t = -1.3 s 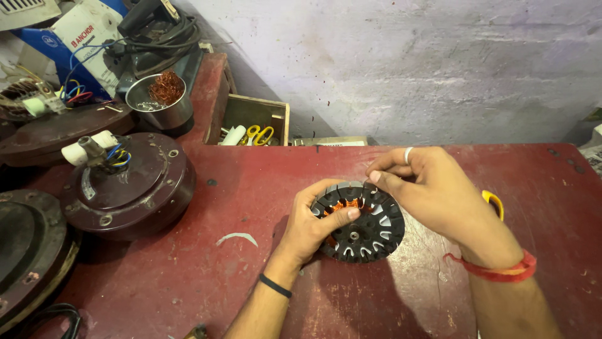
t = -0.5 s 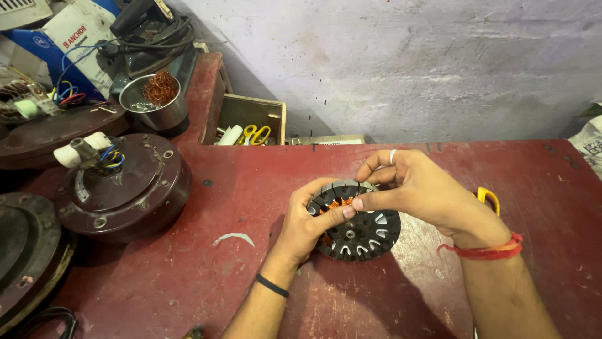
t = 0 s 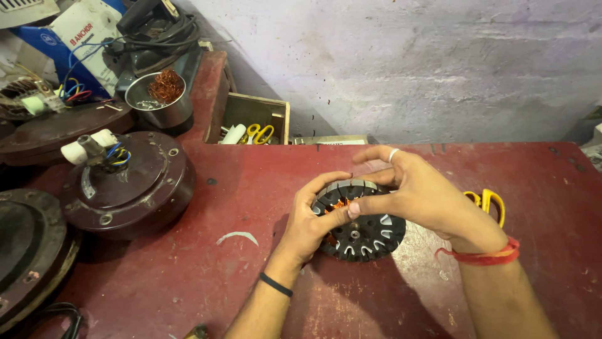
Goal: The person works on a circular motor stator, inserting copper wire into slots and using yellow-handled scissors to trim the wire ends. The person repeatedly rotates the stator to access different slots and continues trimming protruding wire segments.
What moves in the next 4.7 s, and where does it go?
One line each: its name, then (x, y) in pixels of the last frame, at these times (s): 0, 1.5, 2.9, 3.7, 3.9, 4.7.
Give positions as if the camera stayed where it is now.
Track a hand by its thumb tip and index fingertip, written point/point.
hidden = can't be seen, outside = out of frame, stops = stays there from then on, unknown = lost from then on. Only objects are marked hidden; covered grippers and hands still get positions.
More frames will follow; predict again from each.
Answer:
left hand: (356, 210)/(350, 180) (316, 201)/(352, 172) (336, 215)/(350, 188) (328, 213)/(341, 194) (326, 215)/(338, 191) (345, 206)/(339, 208)
right hand: (356, 209)/(351, 170) (380, 200)/(381, 195) (374, 238)/(370, 219) (358, 213)/(359, 202) (351, 212)/(350, 199) (367, 214)/(371, 209)

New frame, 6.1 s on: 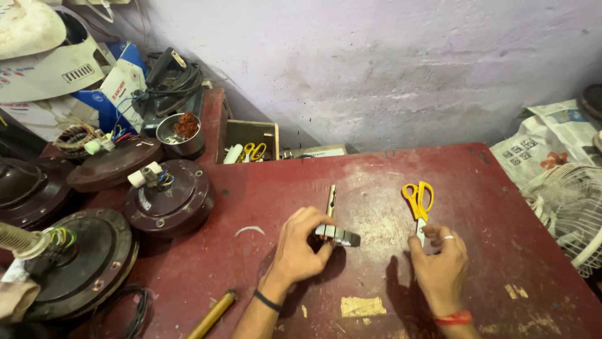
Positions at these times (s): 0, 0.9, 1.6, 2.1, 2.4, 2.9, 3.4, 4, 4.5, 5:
black circular motor stator with copper windings: (335, 235) (331, 265) (328, 262) (324, 255) (327, 254) (336, 228) (333, 210) (334, 208) (333, 211) (330, 202)
large yellow-handled scissors: (420, 220) (394, 214) (398, 245) (383, 217) (413, 206) (401, 219) (398, 224) stops
left hand: (330, 242)/(332, 226) (322, 294)/(329, 274) (322, 286)/(328, 266) (320, 284)/(327, 260) (322, 279)/(325, 254) (347, 237)/(342, 218) (326, 202)/(323, 198) (325, 203)/(328, 195) (324, 202)/(325, 198) (319, 190)/(323, 190)
right hand: (414, 236)/(427, 232) (382, 256)/(377, 254) (347, 266)/(349, 262) (347, 249)/(350, 243) (391, 233)/(389, 231) (397, 248)/(400, 248) (342, 237)/(353, 229) (327, 216)/(329, 217) (331, 233)/(335, 240) (334, 308)/(338, 302)

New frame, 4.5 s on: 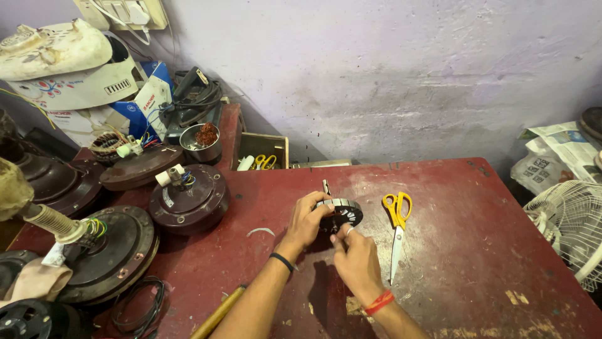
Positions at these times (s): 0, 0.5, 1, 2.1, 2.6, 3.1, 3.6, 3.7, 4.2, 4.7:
black circular motor stator with copper windings: (338, 215) (335, 208) (329, 206) (336, 208) (334, 208) (333, 209) stops
large yellow-handled scissors: (399, 229) (399, 229) (398, 227) (372, 224) (417, 206) (377, 173) (363, 216) (362, 225) (409, 217) (388, 224)
left hand: (330, 206)/(331, 203) (325, 195)/(328, 197) (330, 193)/(327, 189) (336, 206)/(334, 195) (334, 205)/(332, 194) (334, 206)/(332, 194) (329, 203)/(329, 194) stops
right hand: (335, 237)/(339, 243) (337, 307)/(340, 303) (392, 244)/(405, 267) (361, 249)/(369, 252) (379, 209)/(370, 210) (347, 188)/(345, 188) (343, 207)/(335, 198) (339, 209)/(335, 203) (369, 205)/(363, 202) (356, 204)/(350, 200)

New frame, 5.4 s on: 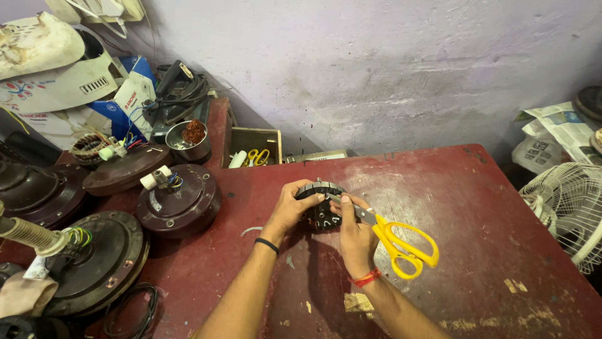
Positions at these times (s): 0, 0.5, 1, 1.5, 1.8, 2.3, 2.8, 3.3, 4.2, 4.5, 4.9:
black circular motor stator with copper windings: (321, 206) (321, 204) (324, 206) (323, 201) (327, 204) (332, 217) (321, 227) (320, 231) (316, 227) stops
large yellow-handled scissors: (376, 222) (352, 236) (356, 233) (420, 225) (414, 229) (397, 231) stops
left hand: (323, 196)/(322, 191) (321, 196)/(320, 193) (324, 194)/(320, 195) (319, 189)/(317, 191) (314, 184)/(319, 194) (325, 187)/(327, 194) (319, 198)/(313, 208) (321, 217)/(312, 197) (313, 217)/(303, 198) (314, 217)/(303, 198) (306, 220)/(303, 198)
right hand: (346, 199)/(340, 196) (322, 212)/(328, 200) (332, 202)/(330, 196) (387, 197)/(377, 199) (404, 232)/(419, 237) (329, 223)/(339, 222) (339, 243)/(339, 247) (342, 222)/(346, 219) (318, 192)/(325, 190) stops

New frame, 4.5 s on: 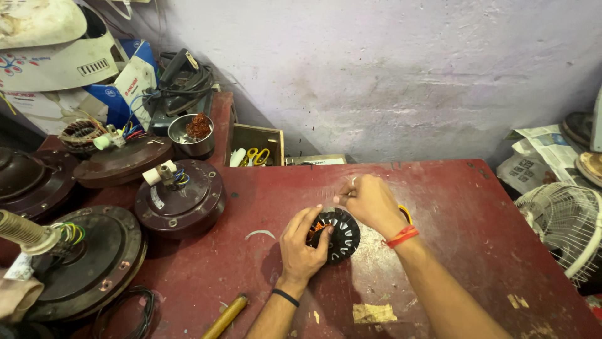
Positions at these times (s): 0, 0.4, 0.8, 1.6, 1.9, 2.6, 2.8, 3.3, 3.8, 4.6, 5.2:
large yellow-handled scissors: (406, 239) (406, 239) (406, 239) (406, 239) (406, 239) (406, 239) (406, 239) (406, 239) (411, 247) (406, 208) (377, 202)
left hand: (329, 227)/(319, 206) (321, 229)/(319, 206) (320, 233)/(317, 207) (324, 234)/(318, 208) (317, 239)/(318, 209) (315, 232)/(320, 220) (319, 231)/(321, 220) (325, 227)/(322, 221) (324, 225)/(321, 222) stops
right hand: (337, 200)/(342, 196) (333, 198)/(338, 195) (326, 198)/(329, 196) (327, 240)/(329, 234) (327, 242)/(328, 237) (329, 257)/(330, 258) (338, 261)/(337, 262) (339, 307)/(340, 303) (402, 278)/(422, 266) (376, 223)/(373, 221) (354, 214)/(351, 214)

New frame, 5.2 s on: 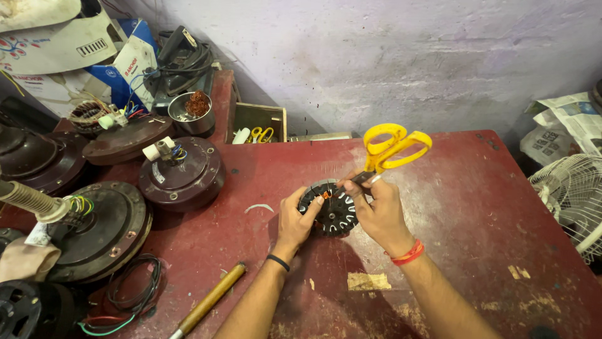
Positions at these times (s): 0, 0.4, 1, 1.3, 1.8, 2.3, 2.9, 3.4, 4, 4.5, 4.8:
large yellow-handled scissors: (370, 170) (370, 226) (393, 205) (383, 213) stops
left hand: (321, 197)/(317, 198) (323, 197)/(317, 198) (321, 204)/(303, 199) (335, 218)/(321, 225) (330, 247)/(335, 242) (323, 212)/(328, 211) (327, 189)/(317, 192) (324, 192)/(318, 192) (320, 195)/(315, 193) (314, 219)/(317, 213) (314, 225)/(318, 220)
right hand: (348, 184)/(345, 185) (343, 203)/(341, 203) (395, 225)/(402, 224) (382, 222)/(392, 211) (339, 206)/(336, 182) (338, 207)/(336, 199) (338, 197)/(342, 176) (336, 195)/(335, 178) (332, 198)/(326, 185) (346, 192)/(338, 190) (338, 202)/(336, 196)

